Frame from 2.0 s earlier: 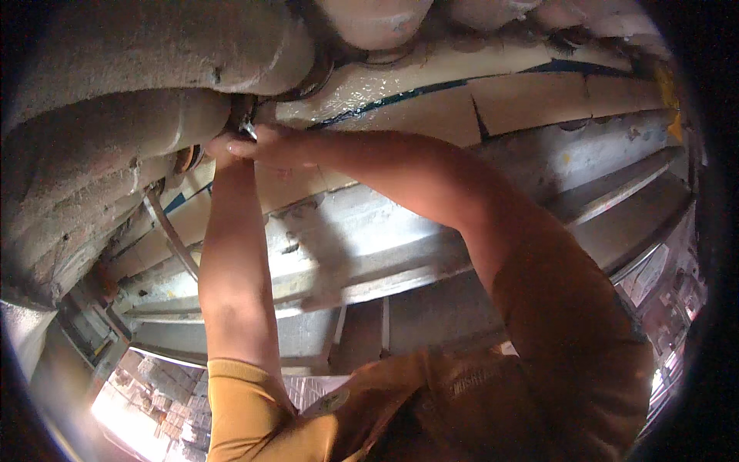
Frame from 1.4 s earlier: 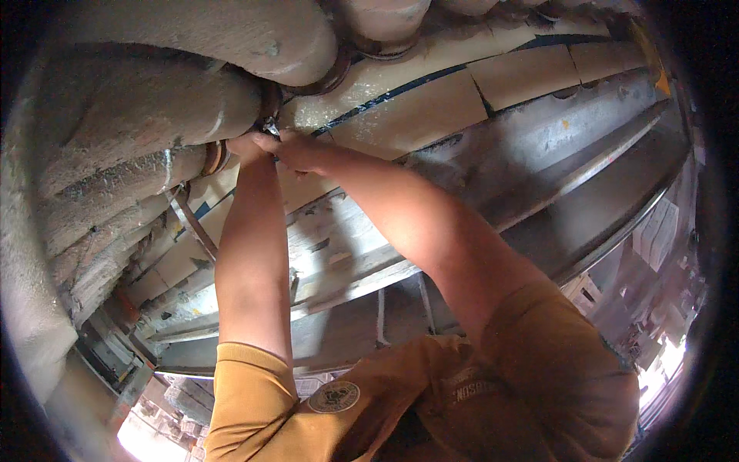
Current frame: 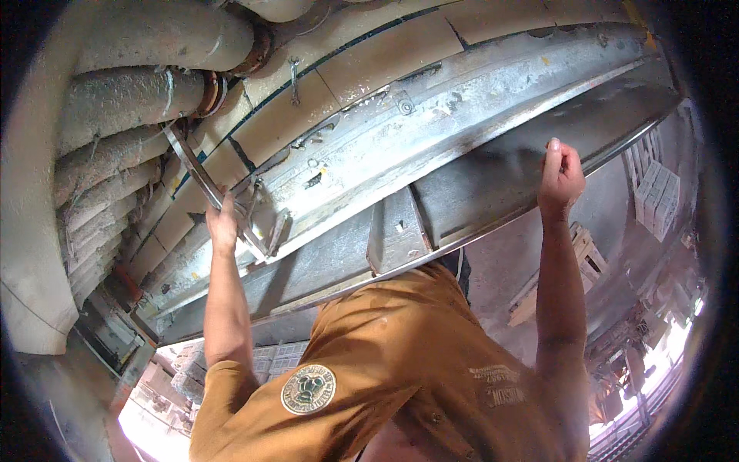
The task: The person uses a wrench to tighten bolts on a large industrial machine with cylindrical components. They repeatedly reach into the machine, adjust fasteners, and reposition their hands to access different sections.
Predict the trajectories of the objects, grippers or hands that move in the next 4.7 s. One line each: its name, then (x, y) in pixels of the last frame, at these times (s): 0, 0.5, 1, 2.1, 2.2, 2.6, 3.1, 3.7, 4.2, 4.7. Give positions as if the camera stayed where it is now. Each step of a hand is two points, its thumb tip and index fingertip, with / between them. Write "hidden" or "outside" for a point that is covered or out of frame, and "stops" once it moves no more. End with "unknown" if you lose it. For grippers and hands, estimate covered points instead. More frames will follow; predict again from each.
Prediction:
left hand: (229, 192)/(225, 188) (230, 183)/(225, 184) (281, 291)/(257, 284) (332, 350)/(337, 351) (315, 351)/(320, 352) (312, 355)/(317, 354) (306, 360)/(313, 358) (171, 390)/(170, 388) (102, 388)/(98, 388) (120, 350)/(116, 350)
right hand: (552, 144)/(550, 147) (535, 132)/(541, 138) (513, 151)/(520, 139) (295, 276)/(288, 260) (275, 278)/(274, 255) (263, 268)/(273, 247) (285, 210)/(282, 201) (178, 320)/(183, 313) (187, 315)/(190, 309) (181, 319)/(184, 310)

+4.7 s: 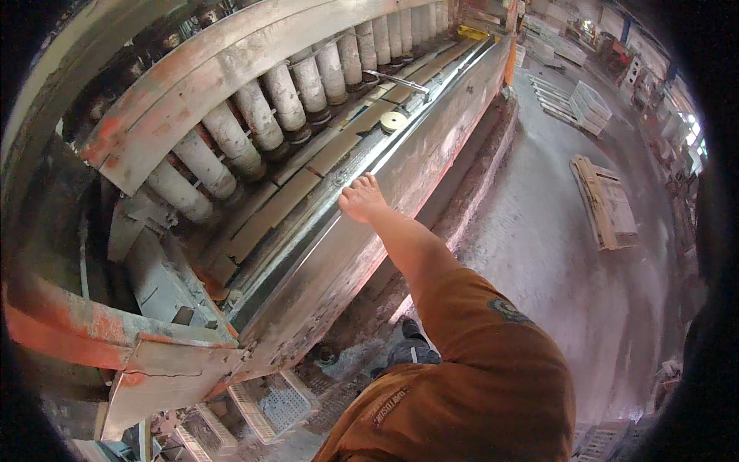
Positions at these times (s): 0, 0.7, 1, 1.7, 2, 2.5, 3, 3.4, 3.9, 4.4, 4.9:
left hand: (117, 396)/(106, 395) (142, 400)/(131, 399) (136, 400)/(122, 400) (380, 174)/(365, 172) (405, 140)/(392, 148) (411, 90)/(402, 94) (395, 89)/(390, 92) (396, 90)/(394, 91) (403, 78)/(398, 78) (371, 80)/(375, 83) (368, 82)/(371, 84)
right hand: (346, 197)/(349, 194) (347, 197)/(349, 195) (345, 199)/(346, 197) (483, 264)/(479, 261) (524, 210)/(523, 209) (515, 125)/(514, 125) (464, 56)/(464, 56) (467, 60)/(468, 61) (461, 64)/(462, 65) (395, 90)/(399, 92) (403, 90)/(404, 91)

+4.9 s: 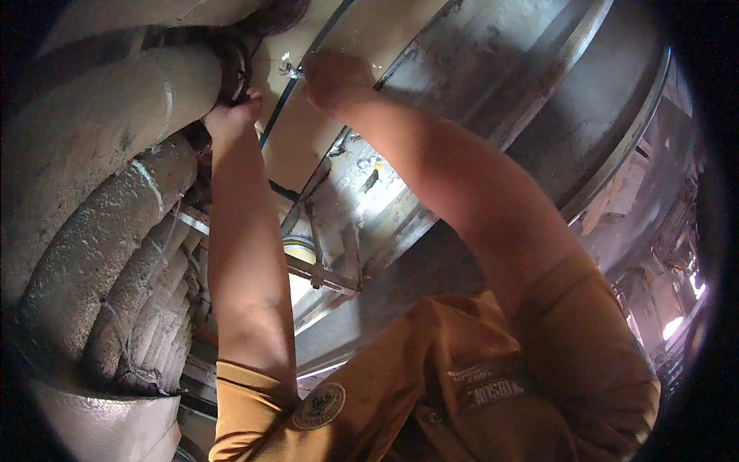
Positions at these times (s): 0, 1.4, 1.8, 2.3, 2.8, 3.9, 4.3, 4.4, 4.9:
small silver wrench: (297, 74) (252, 84) (255, 73) (252, 77) (252, 77) (249, 65) (254, 67) (250, 90) (265, 49)
left hand: (209, 78)/(219, 67) (225, 82)/(216, 82) (208, 74)/(218, 60) (198, 85)/(201, 82) (197, 102)/(198, 96) (189, 104)/(198, 91) (190, 114)/(196, 101) (189, 102)/(196, 81) (196, 109)/(198, 102)
right hand: (315, 82)/(321, 70) (248, 96)/(259, 102) (261, 93)/(265, 95) (271, 109)/(264, 106) (289, 101)/(289, 99) (288, 83)/(291, 77) (273, 92)/(281, 89) (266, 99)/(279, 97) (260, 64)/(277, 60)

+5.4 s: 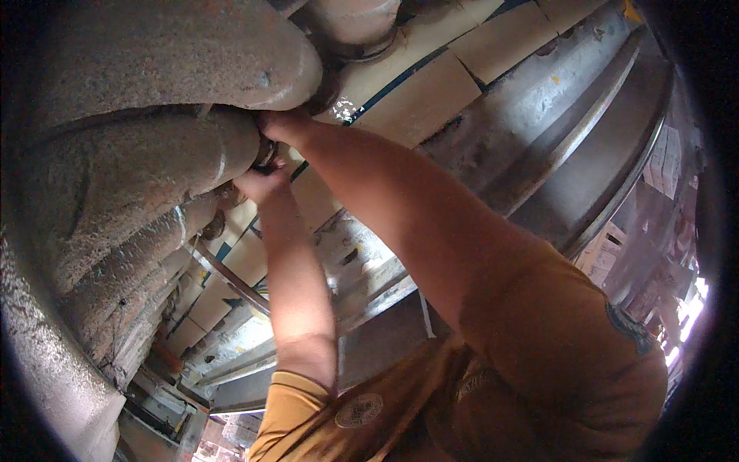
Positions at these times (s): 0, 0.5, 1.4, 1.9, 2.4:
small silver wrench: hidden hidden (292, 135) (271, 163) (266, 164)
left hand: (232, 147)/(243, 127) (232, 149)/(245, 134) (222, 157)/(227, 141) (239, 149)/(238, 139) (228, 149)/(238, 143)
right hand: (245, 110)/(241, 94) (257, 122)/(255, 110) (296, 144)/(297, 139) (272, 172)/(277, 182) (267, 168)/(268, 175)

